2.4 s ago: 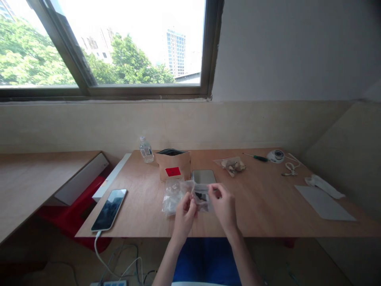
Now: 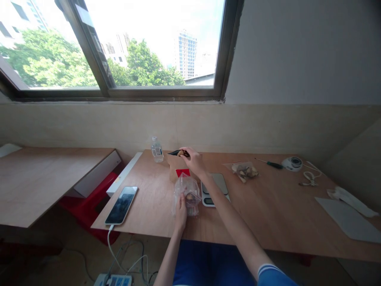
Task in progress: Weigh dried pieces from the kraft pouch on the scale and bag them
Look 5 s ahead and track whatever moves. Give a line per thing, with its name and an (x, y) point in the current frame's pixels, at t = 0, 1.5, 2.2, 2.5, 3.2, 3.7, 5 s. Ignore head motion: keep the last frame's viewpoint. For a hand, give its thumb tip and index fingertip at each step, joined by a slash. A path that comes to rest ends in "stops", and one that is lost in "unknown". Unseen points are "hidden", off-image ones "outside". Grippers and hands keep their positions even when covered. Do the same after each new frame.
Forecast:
clear zip bag with red seal: (188, 192) (188, 193) (187, 190) (187, 189) (189, 189) (199, 186) (188, 197)
dark brown dried piece: hidden (190, 196) (196, 184) (191, 148) hidden hidden hidden
left hand: (184, 194)/(186, 188) (194, 199)/(187, 187) (189, 197)/(188, 191) (190, 197)/(188, 191) (193, 199)/(191, 196) (193, 191)/(195, 187) (191, 198)/(191, 190)
right hand: (182, 155)/(179, 150) (196, 176)/(190, 178) (197, 189)/(195, 183) (191, 154)/(192, 146) (192, 181)/(194, 175) (209, 173)/(207, 173) (257, 172)/(259, 172)

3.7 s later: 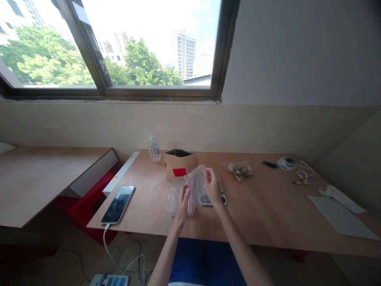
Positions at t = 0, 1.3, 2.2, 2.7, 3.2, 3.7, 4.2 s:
clear zip bag with red seal: (194, 184) (184, 196) (177, 196) stops
clear zip bag with red seal: (242, 169) (248, 169) (196, 186) (192, 189) (193, 193) (209, 189) (193, 186)
bunch of pale dried slices: hidden hidden hidden hidden hidden (215, 196) (200, 196)
left hand: (189, 190)/(191, 186) (187, 197)/(188, 189) (198, 190)/(197, 196) (197, 192)/(197, 200) (200, 196)/(201, 201) (194, 205)/(197, 213) unknown
right hand: (205, 172)/(202, 172) (251, 171)/(253, 171) (202, 191)/(201, 190) (201, 197)/(198, 203) (205, 194)/(203, 198) (230, 174)/(229, 176) (211, 178)/(210, 175)

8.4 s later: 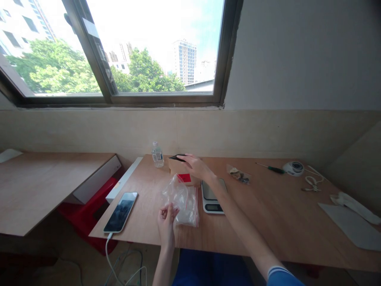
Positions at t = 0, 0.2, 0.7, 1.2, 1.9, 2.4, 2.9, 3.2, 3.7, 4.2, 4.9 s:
clear zip bag with red seal: (177, 195) (179, 193) (187, 193) (192, 199) (190, 204) (187, 205) (187, 209) stops
clear zip bag with red seal: (238, 175) (238, 175) (238, 175) (238, 175) (237, 174) (240, 178) (223, 199) (217, 214) (214, 213) (228, 201) (201, 200)
pale dried slice with dark edge: hidden hidden hidden hidden hidden hidden hidden hidden hidden (218, 198) (194, 193)
left hand: (171, 205)/(170, 207) (176, 205)/(174, 208) (184, 205)/(181, 205) (184, 202)/(184, 201) (185, 196)/(178, 187) (196, 203)/(191, 194) (216, 204)/(216, 206) (215, 206)/(213, 211) (213, 205)/(215, 212) (203, 204)/(210, 210) (194, 202)/(192, 193)
right hand: (184, 163)/(177, 157) (187, 164)/(183, 159) (194, 180)/(193, 183) (198, 186)/(197, 186) (238, 180)/(239, 172) (244, 181)/(245, 178) (236, 194)/(232, 194) (220, 207)/(217, 204) (217, 207)/(215, 212) (242, 190)/(242, 191) (210, 200)/(206, 196)

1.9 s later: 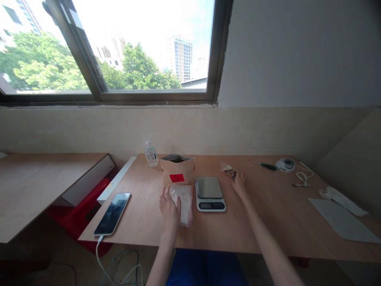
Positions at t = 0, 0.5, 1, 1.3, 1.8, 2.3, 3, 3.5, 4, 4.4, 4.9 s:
clear zip bag with red seal: (182, 203) (180, 204) (176, 213) stops
clear zip bag with red seal: (230, 172) (233, 176) (213, 199) (206, 215) (203, 214) (218, 201) (191, 201) (182, 199) (179, 201) (178, 202) (176, 199)
tan dried slice: hidden hidden hidden hidden hidden hidden hidden hidden (185, 176) (179, 159) hidden
pale dried slice with dark edge: hidden hidden hidden hidden hidden (209, 198) (185, 193) (178, 191) (169, 194) (167, 194) (174, 187)
left hand: (177, 195)/(171, 186) (189, 201)/(185, 193) (207, 203)/(207, 205) (205, 206)/(204, 211) (203, 204)/(205, 212) (193, 204)/(200, 209) (185, 201)/(184, 192) (180, 198)/(177, 192) (175, 200)/(170, 195) (172, 199)/(172, 197) unknown
right hand: (232, 177)/(233, 170) (237, 178)/(238, 176) (226, 192)/(224, 193) (210, 206)/(207, 203) (207, 206)/(206, 211) (232, 189)/(232, 190) (200, 199)/(195, 195) (189, 196)/(188, 192) (189, 178)/(186, 172) (176, 158)/(172, 153) (183, 189)/(177, 187)

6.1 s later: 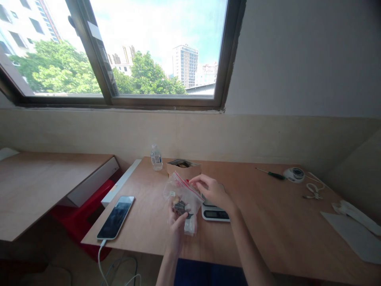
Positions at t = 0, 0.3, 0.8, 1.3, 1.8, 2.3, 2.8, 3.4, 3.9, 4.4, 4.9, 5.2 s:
clear zip bag with red seal: (182, 199) (186, 196) (192, 200) (189, 200) (178, 197) (173, 195) (190, 196) (179, 195) (178, 199) (193, 207) (194, 217) (187, 208)
brown dried slice: (176, 202) hidden hidden hidden (196, 186) hidden hidden hidden hidden hidden hidden hidden
black dried pieces: (181, 208) (186, 208) (191, 208) (189, 211) (177, 203) (173, 202) (189, 201) (191, 188) hidden hidden hidden hidden
left hand: (186, 211)/(175, 195) (187, 209)/(184, 197) (187, 208)/(190, 205) (185, 208)/(187, 202) (176, 207)/(174, 199) (173, 206)/(169, 197) (187, 207)/(185, 197) (176, 206)/(176, 204) (175, 209)/(174, 205) (190, 224)/(191, 211) (190, 203)/(188, 206) (181, 193)/(178, 191)
right hand: (198, 182)/(191, 184) (194, 189)/(192, 191) (188, 195)/(185, 194) (188, 203)/(187, 200) (200, 188)/(201, 184) (199, 164)/(195, 162) (192, 192)/(187, 191) (197, 186)/(198, 183) (197, 167)/(192, 165) (206, 187)/(210, 184) (205, 202)/(206, 195) (197, 197)/(198, 191)

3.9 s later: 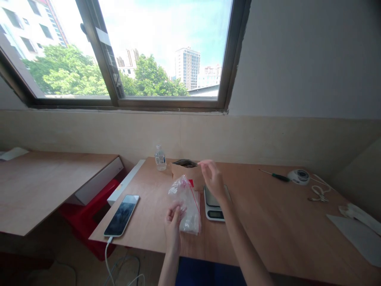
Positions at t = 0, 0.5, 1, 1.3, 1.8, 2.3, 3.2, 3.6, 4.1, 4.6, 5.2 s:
clear zip bag with red seal: (183, 198) (197, 207) (198, 216) (191, 208) (187, 211) (188, 211) (188, 212) (187, 211) stops
left hand: (180, 208)/(179, 204) (195, 222)/(195, 210) (194, 202)/(192, 205) (185, 192)/(182, 191) (200, 209)/(196, 198) (199, 210)/(196, 199) (199, 209)/(195, 199) (198, 208)/(193, 197) (198, 208)/(193, 197) stops
right hand: (201, 167)/(197, 165) (210, 187)/(213, 184) (209, 201)/(210, 195) (200, 197)/(202, 191) (233, 211)/(230, 206) (234, 216)/(228, 212) (232, 218)/(225, 214) (232, 218)/(225, 215) (231, 218)/(225, 215) (242, 216)/(236, 214) (242, 215)/(236, 214)

